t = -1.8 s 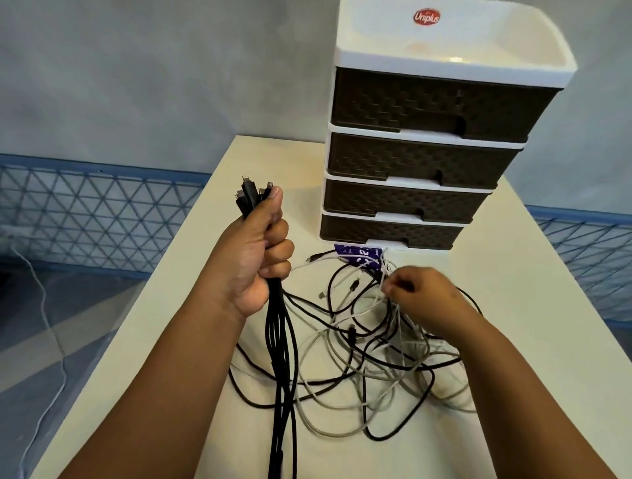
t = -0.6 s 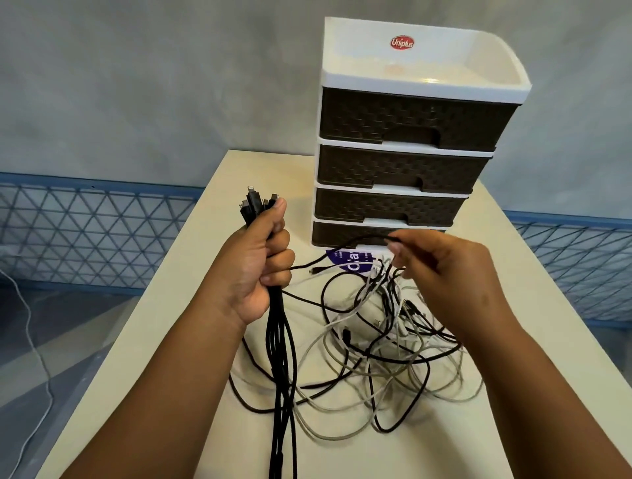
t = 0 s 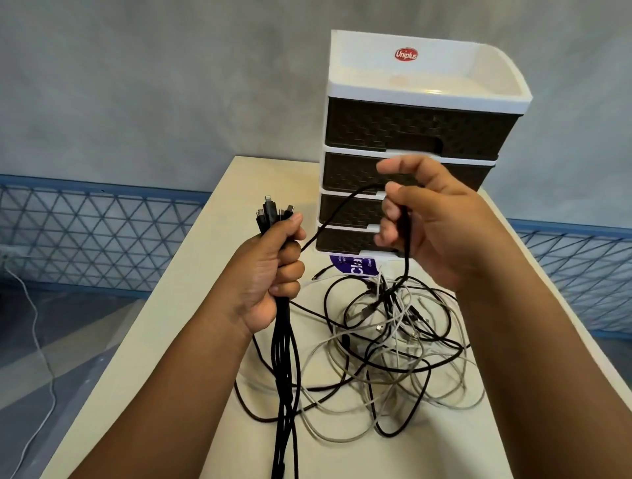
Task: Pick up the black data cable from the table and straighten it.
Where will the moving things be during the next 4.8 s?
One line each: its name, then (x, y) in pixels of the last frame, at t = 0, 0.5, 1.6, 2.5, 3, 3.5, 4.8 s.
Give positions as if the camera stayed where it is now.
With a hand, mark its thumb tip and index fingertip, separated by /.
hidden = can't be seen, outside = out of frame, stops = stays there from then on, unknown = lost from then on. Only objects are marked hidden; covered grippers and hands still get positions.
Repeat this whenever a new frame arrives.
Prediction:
bundle of black cables: (282, 334) (267, 337) (278, 339) (286, 330) (295, 326) (229, 328) (206, 309)
black data cable: (375, 187) (384, 193) (292, 286) (332, 294) (318, 333) (304, 298) (271, 291)
left hand: (299, 215)/(300, 236) (284, 228)/(290, 239) (310, 246)/(289, 249) (308, 244)/(293, 258) (315, 235)/(334, 248) (243, 224)/(242, 225) (229, 204)/(231, 212)
right hand: (390, 188)/(373, 170) (351, 193)/(349, 218) (263, 324)/(308, 355) (358, 200)/(335, 224) (303, 176)/(302, 204) (309, 289)/(320, 301) (269, 254)/(281, 255)

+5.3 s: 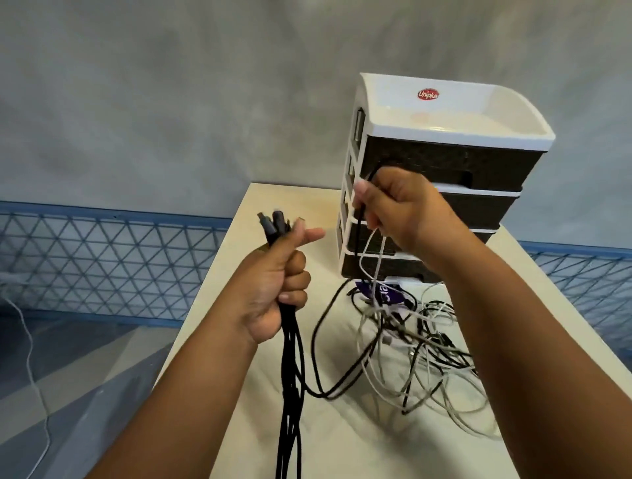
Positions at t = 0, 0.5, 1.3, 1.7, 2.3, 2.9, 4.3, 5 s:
bundle of black cables: (291, 344) (312, 347) (378, 455) outside hidden outside (372, 352) (376, 364)
black data cable: (360, 212) (558, 156) (581, 421) outside hidden hidden hidden hidden
thick black USB cable: hidden hidden hidden hidden hidden outside (417, 379) (488, 219)
tangle of white cables: (415, 346) (441, 383) stops
left hand: (304, 220)/(325, 231) (340, 239)/(351, 254) (449, 333)/(446, 359) outside unknown
right hand: (354, 180)/(356, 207) (459, 94)/(430, 117) (602, 365)/(518, 344) outside outside outside (386, 367)/(389, 367) (505, 214)/(491, 232)

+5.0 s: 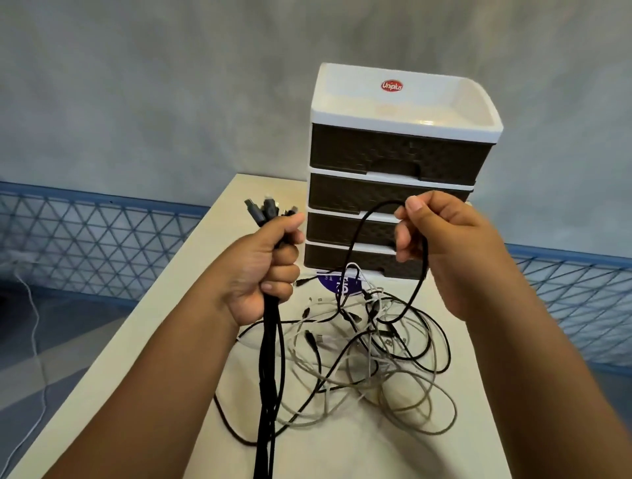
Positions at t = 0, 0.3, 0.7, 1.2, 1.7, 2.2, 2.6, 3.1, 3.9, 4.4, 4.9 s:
bundle of black cables: (270, 338) (292, 349) (283, 355) (264, 366) (292, 349) (296, 341) (292, 334) (293, 337) (250, 341) (260, 343) (275, 346)
thick black USB cable: (400, 203) (338, 237) (381, 325) (314, 351) (248, 439) (233, 432) (227, 429) (326, 478) (328, 444) (366, 363) (420, 313)
left hand: (303, 213)/(298, 239) (331, 233)/(331, 275) (323, 246)/(312, 259) (320, 256)/(304, 275) (324, 214)/(330, 253) (308, 205)/(309, 241) (290, 199)/(315, 231) (296, 217)/(302, 229) (254, 218)/(255, 232) (300, 240)/(314, 243) (329, 244)/(330, 264)
right hand: (411, 198)/(395, 215) (353, 244)/(343, 257) (342, 279)/(329, 283) (364, 248)/(360, 250) (345, 232)/(359, 218) (298, 286)/(326, 275) (288, 297)/(275, 319) (278, 319)/(267, 333) (361, 432)/(339, 408) (382, 248)/(374, 235) (312, 175)/(293, 151)

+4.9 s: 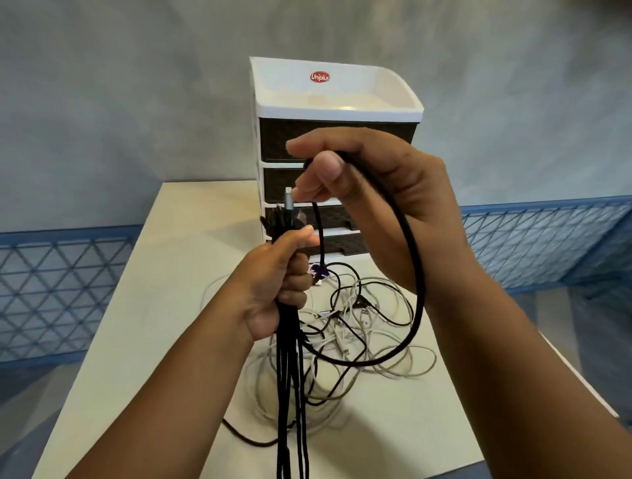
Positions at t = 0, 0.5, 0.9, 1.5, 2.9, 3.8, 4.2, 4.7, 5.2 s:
bundle of black cables: (287, 336) (275, 333) (253, 343) outside outside (228, 367) (210, 341) (228, 328) (256, 312)
thick black USB cable: (417, 267) (386, 396) (165, 317) outside hidden hidden hidden hidden hidden
thin black USB cable: (385, 296) (385, 296) (385, 296) (385, 296) (385, 296) (385, 296) (385, 296) (338, 279) (302, 252)
left hand: (315, 229)/(322, 247) (296, 214)/(284, 254) (268, 208)/(253, 250) (374, 315)/(339, 351) (609, 396)/outside (202, 210)/(184, 264) (205, 214)/(182, 254) (226, 215)/(207, 250) (249, 193)/(279, 219)
right hand: (322, 161)/(301, 141) (338, 283)/(323, 257) (367, 249)/(367, 253) (460, 326)/(451, 337) outside (278, 339)/(268, 339) (293, 324)/(290, 317) (303, 300)/(304, 301) (300, 202)/(297, 204)

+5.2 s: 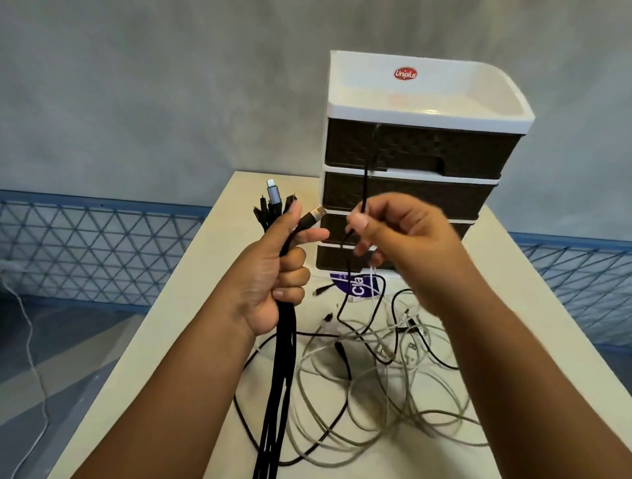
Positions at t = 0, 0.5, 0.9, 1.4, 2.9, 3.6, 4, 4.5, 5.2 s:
bundle of black cables: (285, 334) (280, 331) (279, 353) (272, 338) (263, 330) (283, 331) (256, 324) (268, 332) (280, 395)
thin black USB cable: (351, 272) (309, 312) (313, 319) (309, 312) (379, 231) (345, 226) (299, 201) (342, 205) (528, 358)
left hand: (299, 203)/(329, 235) (312, 238)/(316, 255) (324, 262)/(318, 282) (276, 212)/(307, 258) (263, 214)/(259, 229) (301, 219)/(307, 246) (252, 194)/(258, 220) (277, 210)/(294, 222) (337, 280)/(339, 294)
right hand: (354, 221)/(351, 223) (301, 337)/(304, 342) (335, 210)/(332, 231) (288, 254)/(290, 276) (353, 255)/(349, 264) (320, 294)/(316, 283) (351, 299)/(363, 305) (392, 171)/(375, 198) (509, 186)/(477, 219)

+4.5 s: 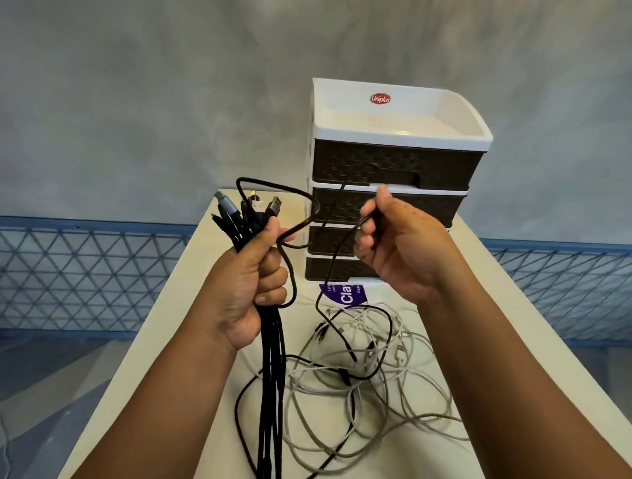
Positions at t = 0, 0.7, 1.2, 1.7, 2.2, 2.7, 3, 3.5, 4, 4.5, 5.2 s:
bundle of black cables: (272, 338) (290, 393) outside outside outside outside outside outside (224, 394) (213, 371) (233, 353)
thin black USB cable: (331, 217) (521, 372) outside outside outside outside outside outside (329, 449) hidden hidden
black charging cable: (239, 405) (239, 405) (239, 405) (239, 405) (239, 405) (239, 405) (239, 405) (239, 405) (239, 405) (278, 362) (387, 98)
tangle of white cables: (365, 385) (365, 385) (365, 385) (365, 385) (365, 385) (365, 385) (365, 385) (365, 385) (365, 385) (365, 385) (378, 362)
left hand: (276, 223)/(292, 233) (337, 283)/(338, 296) (393, 372)/(416, 372) outside outside unknown
right hand: (378, 186)/(364, 209) (477, 195)/(453, 224) (521, 393)/(517, 450) outside outside outside outside outside (329, 446)/(263, 472) (253, 416)/(253, 419) (373, 107)/(360, 120)

